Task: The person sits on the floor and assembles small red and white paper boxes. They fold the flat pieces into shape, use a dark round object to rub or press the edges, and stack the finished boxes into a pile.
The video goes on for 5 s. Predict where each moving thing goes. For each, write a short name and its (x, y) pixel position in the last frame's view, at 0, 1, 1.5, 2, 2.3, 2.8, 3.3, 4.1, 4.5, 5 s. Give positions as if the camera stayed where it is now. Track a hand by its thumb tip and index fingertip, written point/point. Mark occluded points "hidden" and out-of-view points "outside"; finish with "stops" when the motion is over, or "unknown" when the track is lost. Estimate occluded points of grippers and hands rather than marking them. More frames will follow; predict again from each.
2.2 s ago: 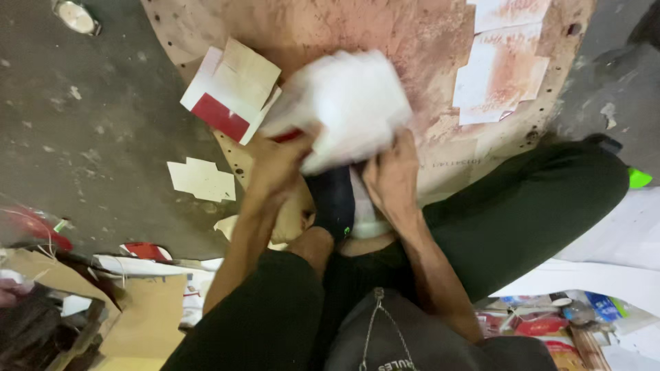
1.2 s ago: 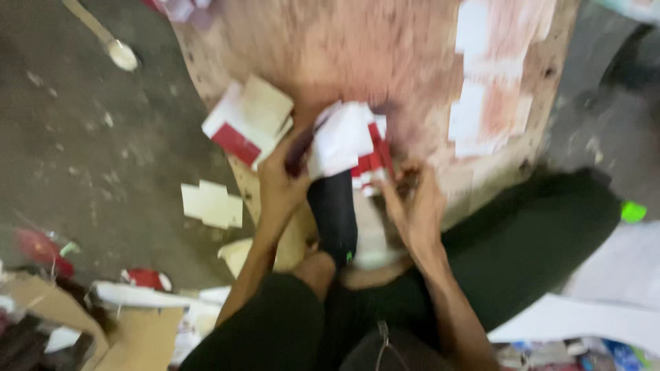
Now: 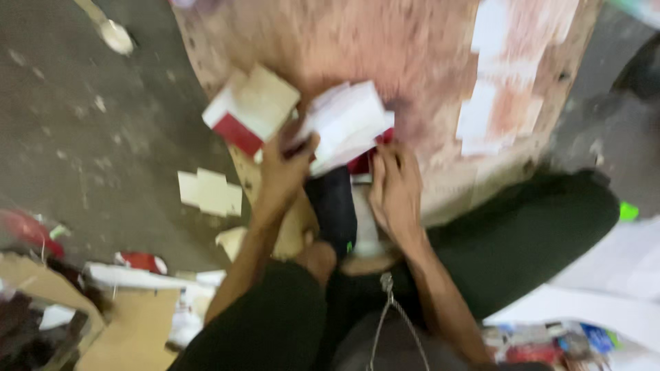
bunch of red and white paper box blanks: (340, 126) (343, 131) (360, 157) (368, 136) (354, 170) (360, 151) (347, 152) (328, 131) (337, 135) (328, 124)
left hand: (330, 157)/(320, 133) (305, 155)/(309, 124) (325, 149)/(312, 120) (342, 159)/(332, 141) (333, 162)/(323, 132) (339, 166)/(318, 144) (322, 143)/(310, 121) (325, 151)/(319, 137) (326, 160)/(310, 140) (315, 147)/(304, 127)
right hand: (390, 158)/(387, 143) (381, 150)/(393, 134) (379, 173)/(382, 158) (398, 172)/(403, 151) (390, 166)/(389, 154) (387, 171)/(383, 157) (376, 164)/(375, 148) (372, 164)/(372, 152) (369, 158)/(363, 146) (364, 159)/(363, 141)

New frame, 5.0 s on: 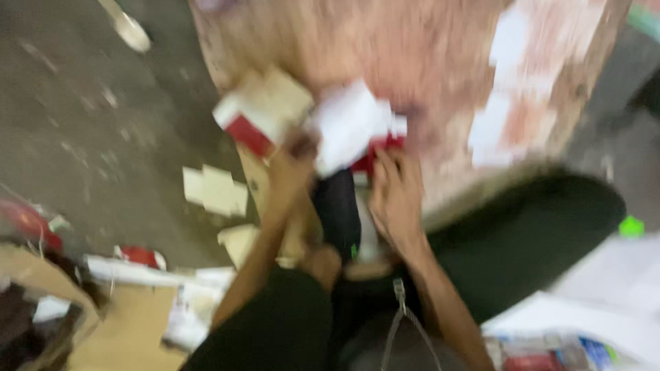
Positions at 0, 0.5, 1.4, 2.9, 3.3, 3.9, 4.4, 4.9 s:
bunch of red and white paper box blanks: (343, 126) (341, 120) (350, 158) (340, 118) (355, 141) (347, 142) (351, 139) (338, 111)
left hand: (329, 148)/(319, 128) (327, 146)/(313, 132) (331, 151)/(317, 133) (330, 132)/(317, 123) (337, 130)/(313, 116) (336, 132)/(312, 113) (337, 129)/(323, 122) (325, 130)/(312, 118)
right hand: (381, 164)/(380, 146) (381, 159)/(381, 142) (381, 172)/(380, 154) (370, 161)/(376, 139) (375, 161)/(379, 141) (372, 160)/(381, 137) (373, 167)/(380, 141) (364, 165)/(378, 140)

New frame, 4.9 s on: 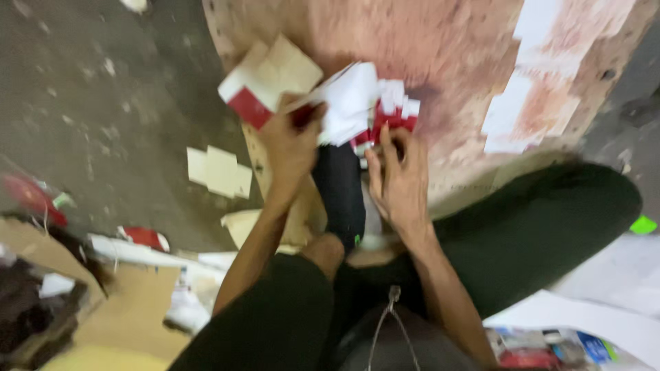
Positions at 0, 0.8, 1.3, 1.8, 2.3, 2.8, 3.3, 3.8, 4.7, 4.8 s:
bunch of red and white paper box blanks: (340, 103) (352, 142) (328, 112) (351, 123) (348, 147) (355, 139) (352, 131) (309, 121) (260, 106) (260, 106)
left hand: (327, 123)/(313, 112) (332, 139)/(317, 123) (339, 130)/(330, 122) (342, 130)/(318, 118) (346, 143)/(323, 124) (341, 144)/(319, 127) (339, 139)/(319, 125) (340, 132)/(322, 131) (363, 160)/(357, 123) (361, 168)/(355, 124)
right hand: (368, 159)/(382, 132) (374, 156)/(381, 140) (374, 158)/(382, 140) (371, 162)/(380, 142) (383, 153)/(392, 145) (378, 151)/(393, 144) (371, 171)/(379, 147) (372, 163)/(374, 148) (371, 123)/(373, 103) (372, 111)/(375, 98)

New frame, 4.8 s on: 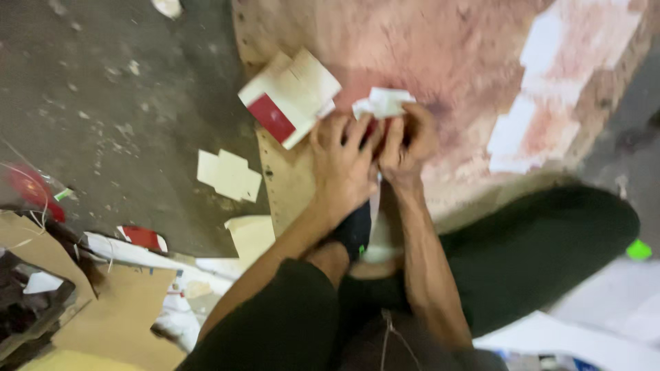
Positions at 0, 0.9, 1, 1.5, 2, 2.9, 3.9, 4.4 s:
bunch of red and white paper box blanks: (291, 98) (321, 138) (334, 137) (370, 161) (361, 140) (337, 171) (306, 119) (373, 148)
left hand: (379, 170)/(380, 126) (330, 147)/(324, 127) (337, 155)/(333, 136) (341, 170)/(346, 137) (332, 160)/(349, 121) (345, 133)/(341, 110) (299, 142)/(299, 120) (336, 150)/(331, 124)
right hand: (402, 114)/(406, 101) (358, 145)/(361, 131) (372, 148)/(382, 129) (378, 154)/(389, 156) (451, 212)/(442, 189) (372, 190)/(376, 167) (387, 182)/(395, 167) (395, 157)/(405, 134)

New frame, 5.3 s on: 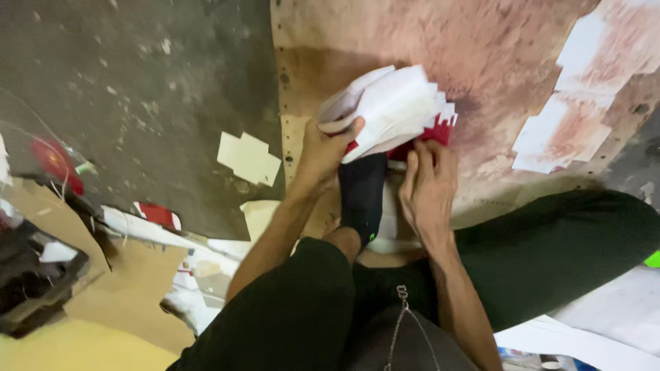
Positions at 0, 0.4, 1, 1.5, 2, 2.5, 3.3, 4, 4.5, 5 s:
bunch of red and white paper box blanks: (382, 110) (388, 150) (367, 94) (367, 115) (316, 103) (356, 123) (310, 101) (381, 164) stops
single red and white paper box blank: hidden hidden hidden (415, 160) (397, 141) (404, 170) hidden hidden hidden hidden
left hand: (367, 138)/(360, 119) (375, 148)/(368, 132) (364, 145)/(359, 123) (343, 141)/(335, 108) (321, 126)/(311, 107) (335, 133)/(329, 103) (315, 123)/(311, 104) (369, 152)/(362, 128) stops
right hand: (423, 168)/(426, 150) (417, 154)/(421, 133) (412, 158)/(418, 134) (426, 163)/(445, 148) (427, 155)/(431, 144) (427, 161)/(423, 151) (391, 162)/(409, 142) (408, 170)/(419, 153) (407, 175)/(420, 159) (403, 183)/(418, 165)

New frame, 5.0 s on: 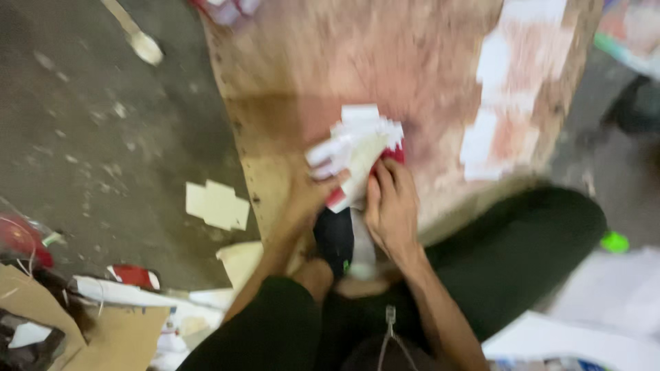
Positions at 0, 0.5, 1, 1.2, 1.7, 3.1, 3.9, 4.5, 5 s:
bunch of red and white paper box blanks: (348, 163) (351, 161) (342, 142) (326, 114) (320, 106) (332, 122) (329, 119) (337, 138) (316, 109)
left hand: (332, 154)/(321, 131) (330, 154)/(316, 131) (326, 145)/(311, 122) (328, 143)/(309, 122) (323, 145)/(305, 132) (322, 124)/(313, 107) (329, 128)/(319, 110) (335, 131)/(319, 118) (327, 124)/(313, 115)
right hand: (368, 177)/(379, 158) (365, 173)/(375, 151) (364, 169)/(376, 146) (364, 174)/(375, 149) (366, 170)/(374, 145) (360, 151)/(373, 125) (361, 160)/(371, 139) (358, 158)/(367, 136) (353, 167)/(362, 143)

